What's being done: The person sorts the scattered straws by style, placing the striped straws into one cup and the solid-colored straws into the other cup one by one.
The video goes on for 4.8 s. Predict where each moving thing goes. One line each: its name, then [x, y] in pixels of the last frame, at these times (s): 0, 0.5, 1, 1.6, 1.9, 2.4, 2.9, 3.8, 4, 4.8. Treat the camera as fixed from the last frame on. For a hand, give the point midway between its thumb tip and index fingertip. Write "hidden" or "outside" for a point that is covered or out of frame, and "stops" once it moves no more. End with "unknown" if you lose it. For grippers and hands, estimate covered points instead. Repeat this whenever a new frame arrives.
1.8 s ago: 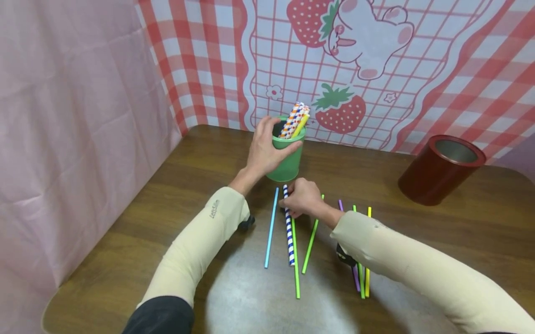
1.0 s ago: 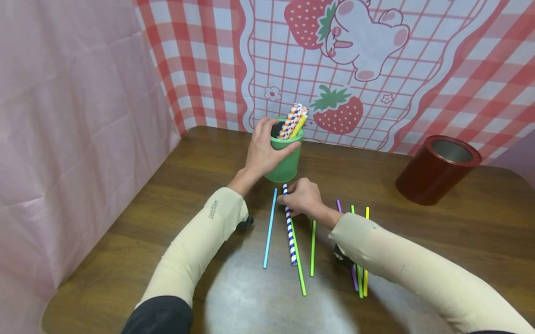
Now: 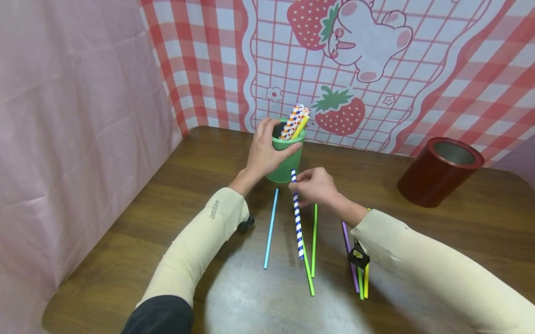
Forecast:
blue and white striped straw: [298, 215] [305, 206] [313, 202] [315, 204] [314, 204] [315, 186] [316, 168] [311, 97] [308, 91] [300, 106]
right hand: [297, 184] [307, 174] [309, 173] [308, 175] [308, 174] [314, 154] [319, 137] [323, 74] [319, 70] [311, 85]

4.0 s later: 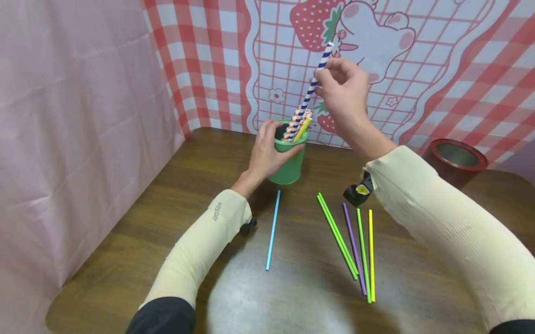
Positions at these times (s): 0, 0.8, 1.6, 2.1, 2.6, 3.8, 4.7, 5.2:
blue and white striped straw: [310, 93] [303, 108] [296, 127] stops
left hand: [297, 136] [297, 136] [297, 135] [297, 136] [297, 136] [292, 133] [282, 206] [282, 206]
right hand: [322, 71] [314, 87] [326, 91] [368, 103] [423, 107] [459, 152] stops

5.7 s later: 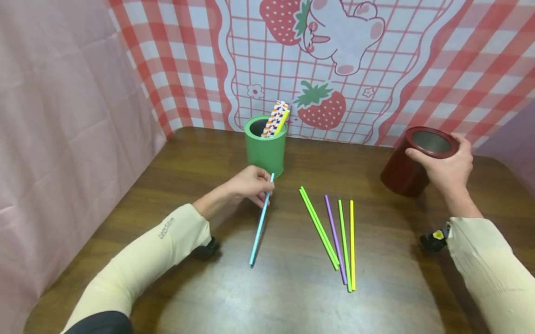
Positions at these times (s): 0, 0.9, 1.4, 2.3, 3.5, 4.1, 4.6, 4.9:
light blue straw: [262, 220] [326, 159] [360, 114] [411, 118] [416, 137] [412, 134] stops
left hand: [277, 188] [313, 126] [344, 88] [403, 90] [421, 135] [399, 124] [357, 153] [342, 169]

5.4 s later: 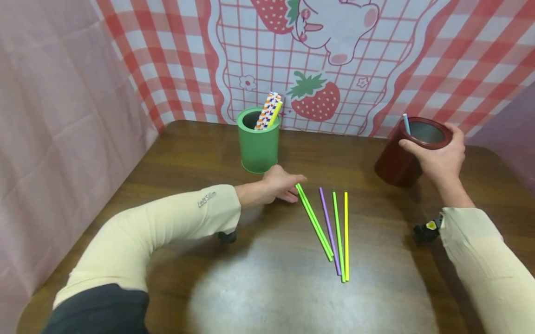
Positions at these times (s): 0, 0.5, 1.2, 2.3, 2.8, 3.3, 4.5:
green straw: [313, 223] [308, 222] [296, 222] [321, 221] [369, 191] [423, 142] [434, 119]
green straw: [316, 220] [311, 219] [302, 221] [328, 231] stops
left hand: [306, 181] [307, 191] [316, 197] [348, 203] [397, 164] [450, 108] [455, 87]

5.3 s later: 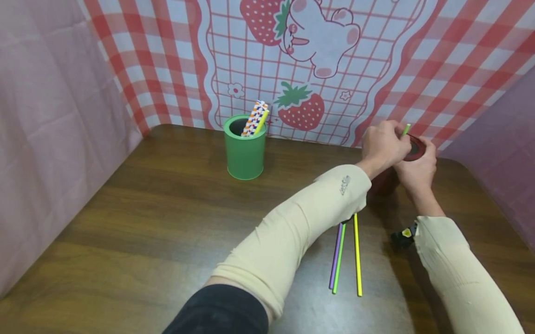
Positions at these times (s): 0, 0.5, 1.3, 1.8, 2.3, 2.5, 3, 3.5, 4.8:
green straw: [405, 132] [398, 131] [388, 130] stops
green straw: [311, 236] [311, 236] [311, 236] [313, 236] [312, 236] [310, 235] [308, 232] [325, 212] [378, 127]
left hand: [411, 136] [406, 136] [356, 186] [336, 213] [329, 217] [327, 216] [329, 215] [346, 193] [385, 103]

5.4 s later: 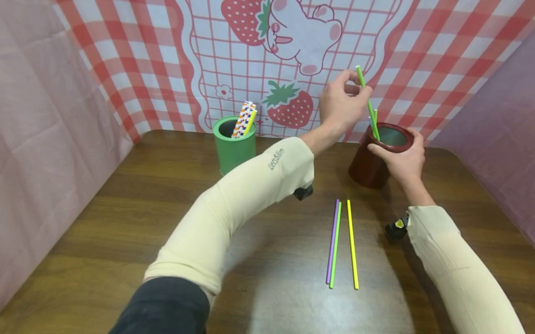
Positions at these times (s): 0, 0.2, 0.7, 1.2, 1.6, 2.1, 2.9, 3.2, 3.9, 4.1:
green straw: [369, 104] [371, 111] [373, 119] [375, 122] [374, 127] stops
green straw: [336, 245] [336, 245] [336, 245] [336, 245] [336, 245] [336, 245] [336, 245] [336, 245] [309, 230] [312, 224]
purple straw: [333, 241] [333, 241] [333, 241] [333, 241] [333, 241] [333, 241] [333, 241] [332, 245] [310, 237] [311, 237]
left hand: [371, 88] [374, 97] [377, 110] [375, 121] [367, 134] [362, 165] [347, 201] [343, 207] [342, 204] [342, 197]

